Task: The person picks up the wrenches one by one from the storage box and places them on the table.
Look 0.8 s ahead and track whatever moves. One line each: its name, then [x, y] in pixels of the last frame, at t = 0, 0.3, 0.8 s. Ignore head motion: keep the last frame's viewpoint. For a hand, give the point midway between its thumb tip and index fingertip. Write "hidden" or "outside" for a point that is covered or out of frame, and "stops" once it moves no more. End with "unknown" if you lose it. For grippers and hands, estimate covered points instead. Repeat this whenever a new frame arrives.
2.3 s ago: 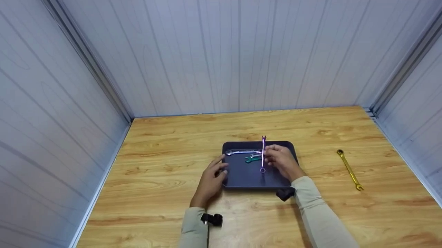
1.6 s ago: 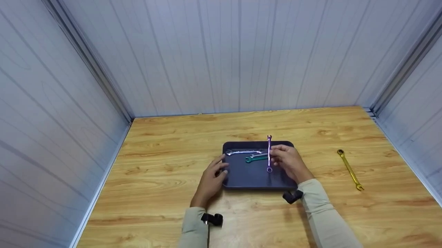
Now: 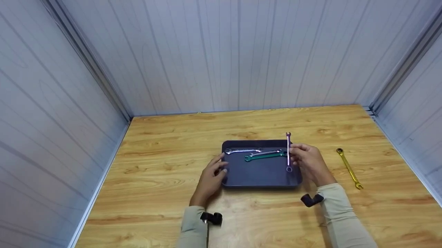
purple wrench: [289, 152] [294, 152] [303, 152]
right hand: [286, 148] [292, 148] [300, 148]

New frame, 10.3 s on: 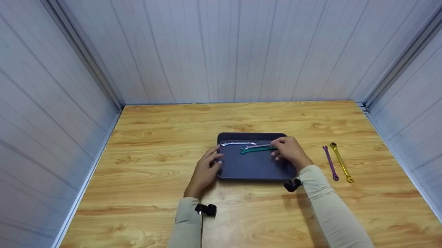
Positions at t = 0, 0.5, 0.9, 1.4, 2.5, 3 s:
green wrench: [261, 149] [261, 149] [261, 149] [260, 152] [255, 158] [254, 158]
right hand: [270, 142] [269, 143] [267, 144] [267, 146] [258, 154] [254, 155]

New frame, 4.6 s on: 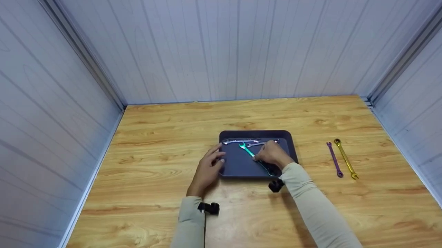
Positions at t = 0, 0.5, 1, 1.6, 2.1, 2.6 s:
green wrench: [256, 158] [258, 158] [259, 156] [261, 152] [263, 150] [265, 149]
right hand: [255, 159] [256, 158] [256, 156] [259, 152] [262, 150] [263, 149]

